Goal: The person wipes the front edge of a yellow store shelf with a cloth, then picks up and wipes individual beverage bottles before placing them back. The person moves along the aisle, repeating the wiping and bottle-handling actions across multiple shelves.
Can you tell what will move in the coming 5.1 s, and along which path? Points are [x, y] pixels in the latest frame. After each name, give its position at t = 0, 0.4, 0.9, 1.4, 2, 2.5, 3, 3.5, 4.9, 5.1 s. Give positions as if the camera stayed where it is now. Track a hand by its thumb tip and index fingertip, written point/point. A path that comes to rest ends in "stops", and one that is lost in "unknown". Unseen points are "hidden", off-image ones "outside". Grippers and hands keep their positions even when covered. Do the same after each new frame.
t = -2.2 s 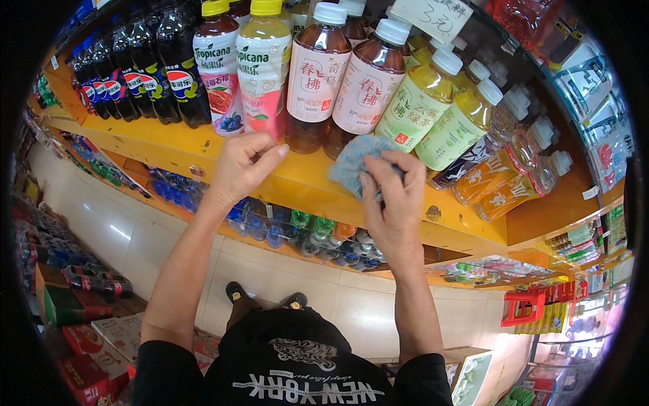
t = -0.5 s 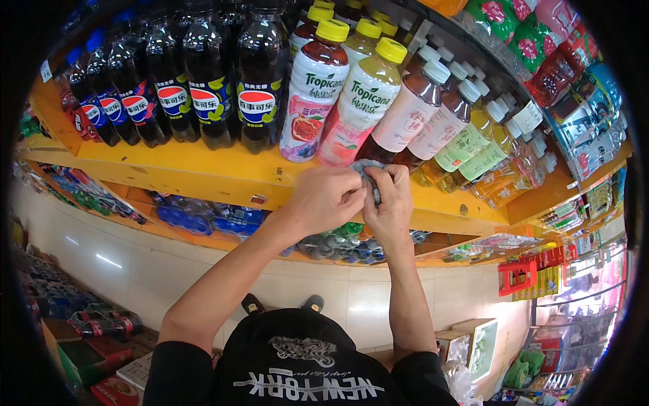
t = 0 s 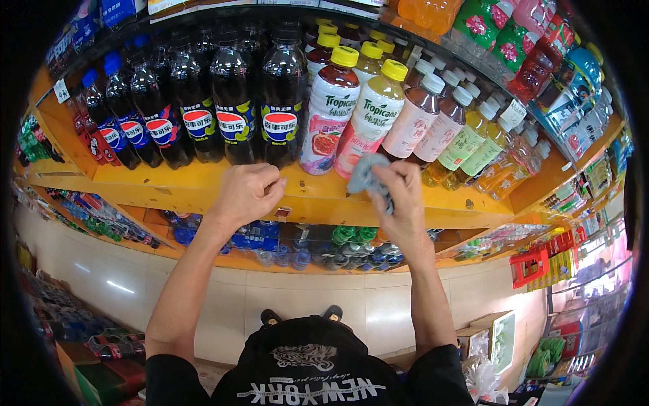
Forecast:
blue-grey cleaning cloth: [369, 177] [377, 140] [342, 179] [329, 113] [310, 177] [312, 176] [348, 119] [308, 171] [308, 184] [311, 185]
left hand: [281, 179]/[264, 186] [281, 179]/[263, 185] [281, 182]/[262, 188] [282, 180]/[265, 187] [282, 182]/[262, 188] [285, 175]/[269, 184] [285, 178]/[273, 186] [284, 180]/[273, 187] stops
right hand: [373, 191]/[377, 168] [376, 154]/[384, 131] [346, 194]/[346, 175] [336, 134]/[333, 107] [316, 189]/[313, 171] [318, 189]/[316, 173] [352, 138]/[355, 113] [316, 183]/[313, 165] [318, 194]/[311, 177] [320, 196]/[313, 178]

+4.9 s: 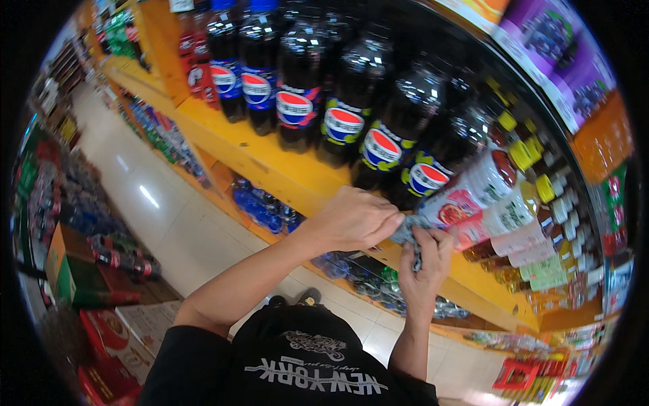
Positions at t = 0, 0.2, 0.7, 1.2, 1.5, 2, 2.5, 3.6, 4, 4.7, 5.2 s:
blue-grey cleaning cloth: [410, 233] [411, 236] [417, 233] [397, 226] [422, 190] [457, 173] [393, 209] [377, 165] [354, 186] [371, 76] [331, 171]
left hand: [397, 218]/[382, 222] [399, 221]/[380, 223] [397, 229]/[382, 226] [283, 173]/[269, 177] [241, 132]/[228, 139] [246, 134]/[230, 139] [242, 134]/[227, 138] [249, 136]/[233, 139] [248, 135]/[231, 139] [253, 138]/[239, 142] [253, 138]/[240, 142]
right hand: [412, 246]/[417, 230] [413, 249]/[418, 231] [420, 248]/[423, 230] [399, 247]/[404, 226] [419, 213]/[435, 190] [448, 189]/[469, 171] [388, 223]/[400, 211] [374, 184]/[383, 166] [353, 202]/[360, 186] [373, 101]/[381, 77] [332, 184]/[337, 170]

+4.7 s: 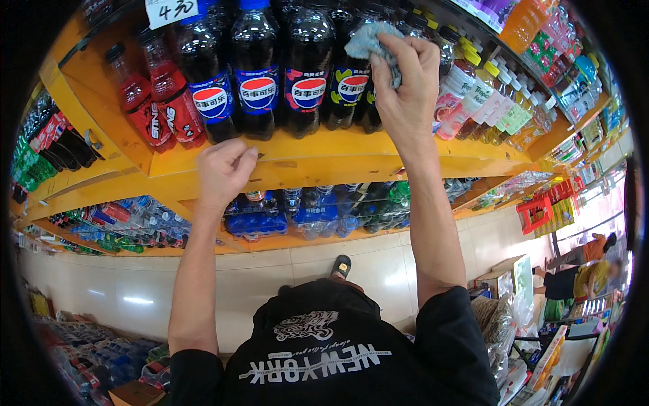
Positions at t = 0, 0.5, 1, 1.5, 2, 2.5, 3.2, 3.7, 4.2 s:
blue-grey cleaning cloth: [370, 43] [340, 134] [332, 113] [314, 47] [310, 143] [306, 145] [282, 146] [252, 61] [265, 146]
right hand: [377, 61]/[382, 41] [346, 144]/[345, 130] [340, 127]/[339, 110] [324, 64]/[322, 42] [317, 153]/[314, 137] [312, 161]/[309, 142] [297, 161]/[284, 143] [278, 85]/[251, 63] [276, 166]/[258, 148]

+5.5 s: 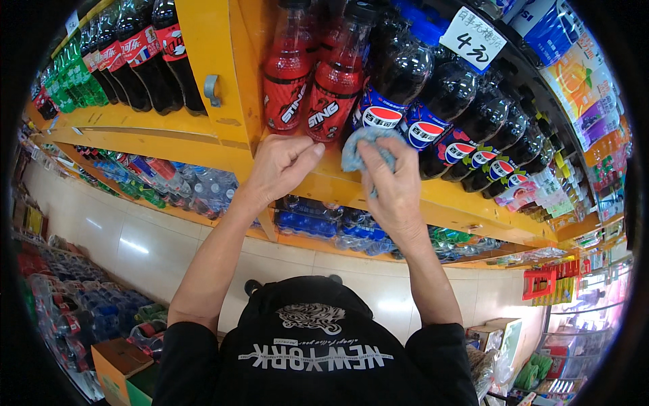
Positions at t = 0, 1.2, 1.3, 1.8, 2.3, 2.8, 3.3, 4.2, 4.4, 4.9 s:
blue-grey cleaning cloth: [365, 148] [336, 119] [336, 133] [344, 156] [314, 75] [290, 85] [280, 152] [273, 82] outside [217, 41]
left hand: [320, 148]/[299, 162] [302, 135]/[305, 165] [299, 135]/[303, 166] [313, 143]/[310, 166] [321, 168]/[303, 174] [326, 178]/[313, 178] [304, 211]/[293, 206] [224, 106]/[215, 130] [215, 102]/[210, 134] [213, 104]/[215, 134]
right hand: [373, 168]/[363, 143] [341, 146]/[330, 116] [337, 160]/[327, 131] [333, 182]/[320, 155] [335, 100]/[313, 67] [306, 112]/[282, 83] [293, 167]/[283, 146] [306, 118]/[253, 76] [286, 14]/outside [227, 84]/[188, 60]

